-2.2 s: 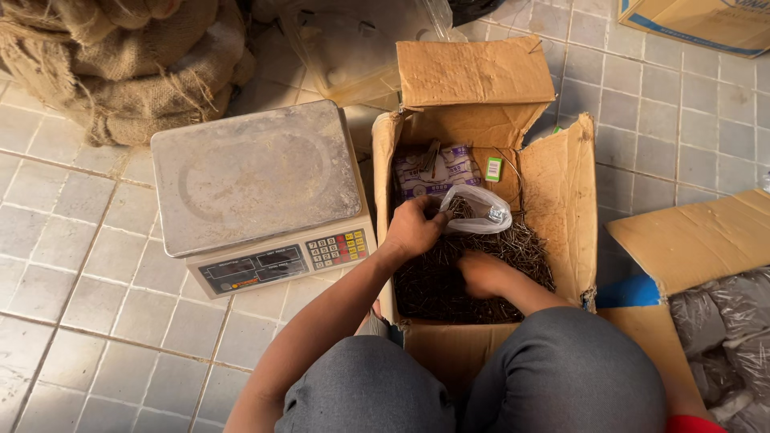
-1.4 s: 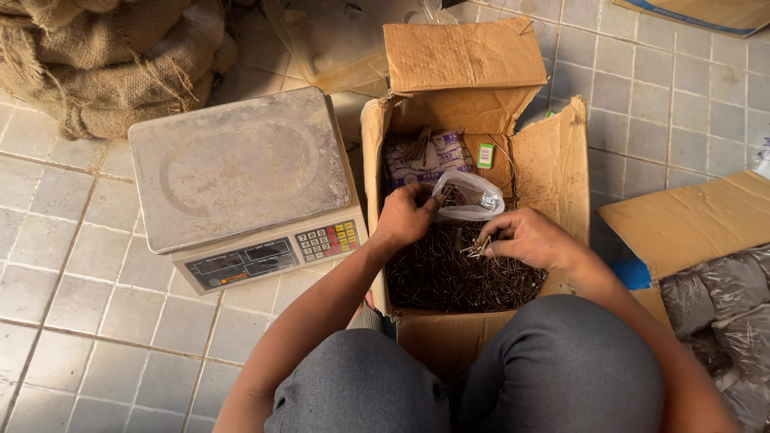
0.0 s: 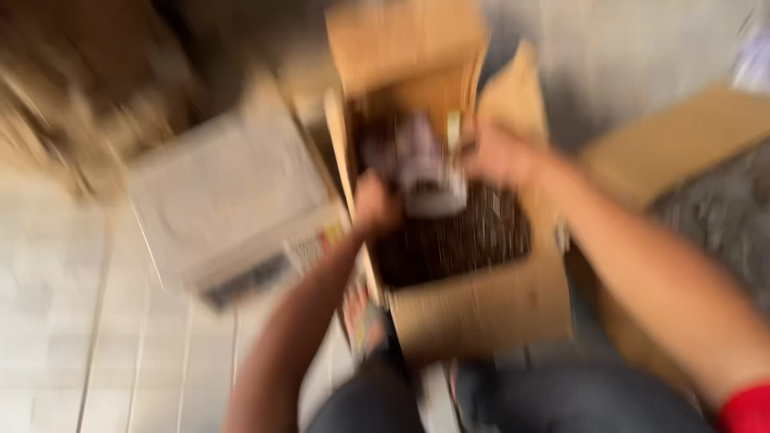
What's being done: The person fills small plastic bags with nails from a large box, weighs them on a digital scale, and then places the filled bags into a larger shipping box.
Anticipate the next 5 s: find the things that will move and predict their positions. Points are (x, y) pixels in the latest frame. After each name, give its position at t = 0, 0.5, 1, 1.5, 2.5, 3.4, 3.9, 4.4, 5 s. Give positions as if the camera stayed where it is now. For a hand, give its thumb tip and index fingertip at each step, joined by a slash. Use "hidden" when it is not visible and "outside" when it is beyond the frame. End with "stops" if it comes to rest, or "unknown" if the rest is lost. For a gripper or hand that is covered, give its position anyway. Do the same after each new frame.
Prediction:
small clear plastic bag of nails: (432, 192) (427, 175) (440, 173) (443, 174) (447, 111) (246, 142) (198, 178) stops
handful of metal nails: (463, 150) (431, 170) (470, 199) hidden hidden hidden hidden hidden hidden
left hand: (399, 190)/(394, 192) (422, 179)/(415, 180) (421, 178)/(414, 176) (417, 175)/(411, 175) (420, 93)/(414, 88) (187, 121)/(189, 117) (146, 177)/(148, 179) (148, 163)/(135, 169) (149, 158)/(137, 168)
right hand: (446, 171)/(440, 160) (437, 177)/(424, 159) (467, 207)/(458, 197) (467, 206)/(483, 198) (500, 69)/(500, 79) (288, 95)/(301, 102) (223, 140)/(238, 150) (179, 147)/(221, 144) (180, 149)/(215, 133)

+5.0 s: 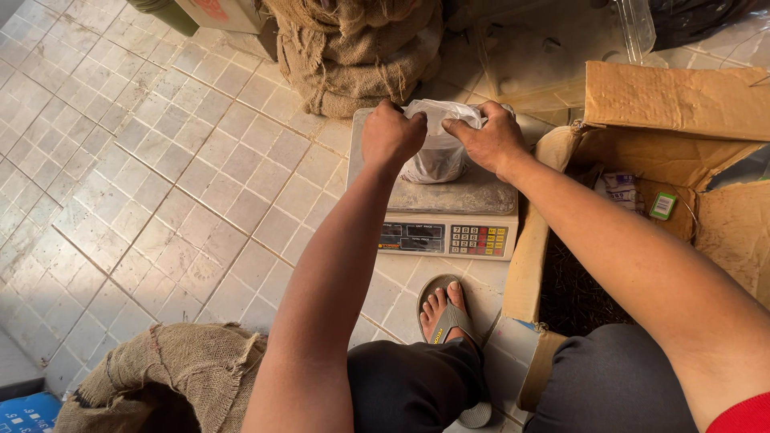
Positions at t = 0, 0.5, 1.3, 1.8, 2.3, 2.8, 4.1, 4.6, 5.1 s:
small clear plastic bag of nails: (437, 146) (435, 146) (436, 146) (450, 138) (618, 120) (673, 203) (653, 260) stops
left hand: (421, 116)/(401, 118) (420, 115)/(403, 117) (418, 115)/(403, 116) (428, 105)/(422, 107) (612, 61)/(591, 66) (658, 164)/(643, 161) (621, 247)/(615, 243) (614, 254)/(612, 245) (621, 257)/(625, 249)
right hand: (447, 120)/(468, 117) (451, 119)/(474, 116) (452, 117)/(476, 118) (485, 117)/(485, 122) (696, 86)/(685, 91) (734, 199)/(723, 202) (652, 317)/(676, 302) (661, 320)/(673, 311) (694, 320)/(685, 303)

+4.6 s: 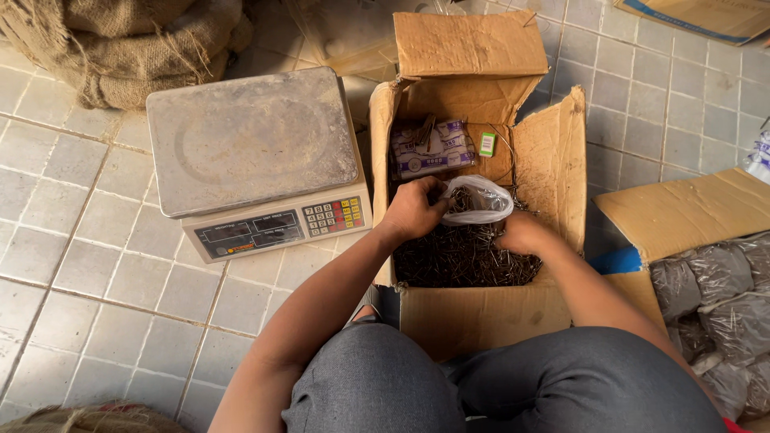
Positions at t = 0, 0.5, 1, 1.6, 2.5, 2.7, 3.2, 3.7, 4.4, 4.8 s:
handful of metal nails: hidden (519, 234) (533, 228) (470, 203) hidden hidden hidden hidden hidden hidden
handful of metal nails: hidden hidden hidden hidden hidden hidden (517, 235) (516, 214) hidden hidden
left hand: (447, 200)/(445, 191) (453, 201)/(455, 193) (458, 207)/(460, 196) (460, 211)/(459, 202) (447, 208)/(452, 199) (446, 211)/(451, 203) (448, 212)/(451, 203) (453, 213)/(457, 203) (456, 205)/(452, 200) (448, 198)/(450, 195)
right hand: (498, 246)/(507, 235) (520, 239)/(513, 227) (542, 233)/(536, 214) (475, 195)/(474, 189) (467, 260)/(474, 232) (487, 259)/(484, 234) (517, 248)/(510, 235) (522, 215)/(516, 202) (497, 188)/(503, 170) (493, 191)/(497, 196)

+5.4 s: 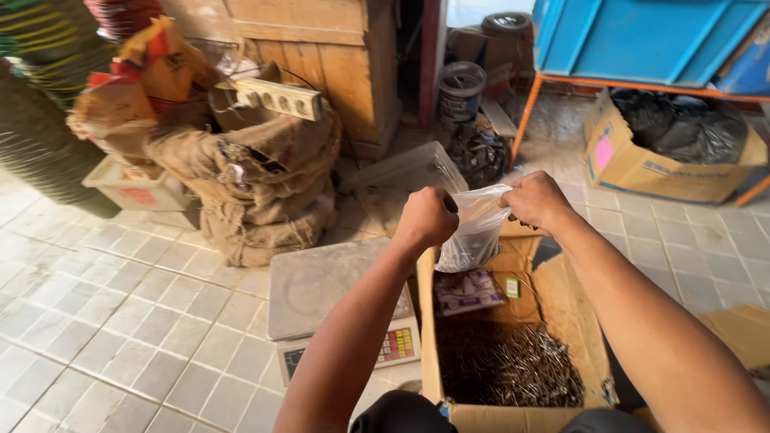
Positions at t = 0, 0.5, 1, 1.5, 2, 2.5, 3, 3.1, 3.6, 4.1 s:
small clear plastic bag of nails: (472, 230) (370, 252) (341, 265) stops
left hand: (455, 217)/(455, 212) (350, 236)/(353, 233) (322, 259)/(331, 257) (332, 249)/(341, 250) (336, 250)/(340, 249) (303, 226)/(300, 235) (285, 242)/(276, 249) (279, 247)/(269, 254) (266, 256)/(245, 260) (236, 268)/(225, 284)
right hand: (508, 201)/(505, 202) (398, 230)/(400, 231) (361, 251)/(366, 250) (337, 243)/(357, 240) (342, 240)/(361, 236) (359, 205)/(382, 222) (376, 203)/(394, 216) (377, 204)/(397, 217) (390, 247)/(396, 245) (426, 249)/(430, 246)

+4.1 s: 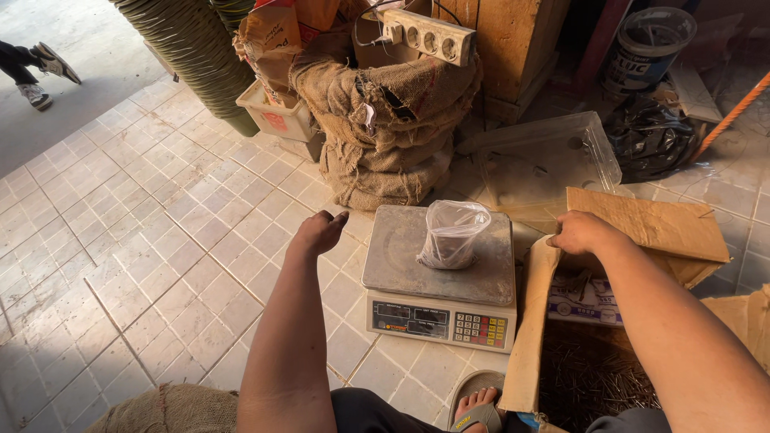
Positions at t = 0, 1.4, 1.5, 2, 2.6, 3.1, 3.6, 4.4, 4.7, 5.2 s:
small clear plastic bag of nails: (452, 236) (455, 237) (457, 236) (575, 219) (671, 322) (648, 348) (646, 357) (658, 368) (638, 364) (650, 357)
left hand: (348, 213)/(335, 225) (430, 215)/(426, 217) (433, 214)/(430, 216) (551, 183)/(546, 182) (643, 284)/(638, 282) (610, 330)/(599, 305) (599, 344)/(588, 332) (611, 340)/(612, 334) (598, 342)/(605, 340) (627, 347)/(615, 328)
right hand: (553, 242)/(558, 239) (477, 222)/(478, 222) (484, 218)/(486, 216) (612, 190)/(616, 188) (719, 311)/(717, 300) (687, 355)/(681, 359) (691, 360)/(687, 371) (717, 373)/(698, 374) (694, 367)/(679, 370) (673, 365)/(676, 345)

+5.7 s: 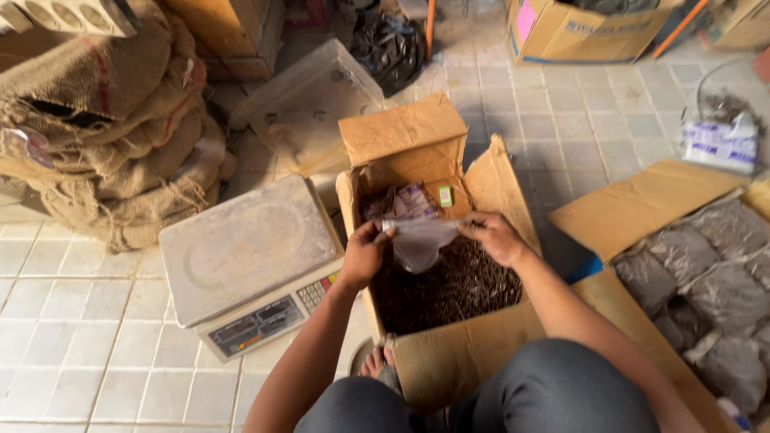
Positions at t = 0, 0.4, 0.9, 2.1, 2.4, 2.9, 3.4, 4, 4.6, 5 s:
small clear plastic bag of nails: (420, 243) (421, 241) (416, 241) (422, 248) (422, 249) (428, 254) (431, 255) (425, 253) (421, 256) (422, 261)
left hand: (393, 231)/(392, 235) (396, 228)/(385, 215) (391, 226)/(390, 229) (378, 255)/(381, 241) (403, 249)/(400, 246) (403, 245)/(403, 245) (401, 257)/(403, 251) (407, 259)/(407, 243) (394, 253)/(393, 243) (395, 262)/(394, 256)
right hand: (458, 224)/(456, 228) (459, 218)/(456, 213) (450, 229)/(450, 228) (457, 237)/(454, 233) (446, 243)/(446, 240) (464, 241)/(463, 238) (462, 239)/(462, 229) (450, 247)/(450, 240) (458, 252)/(457, 243) (456, 262)/(459, 252)

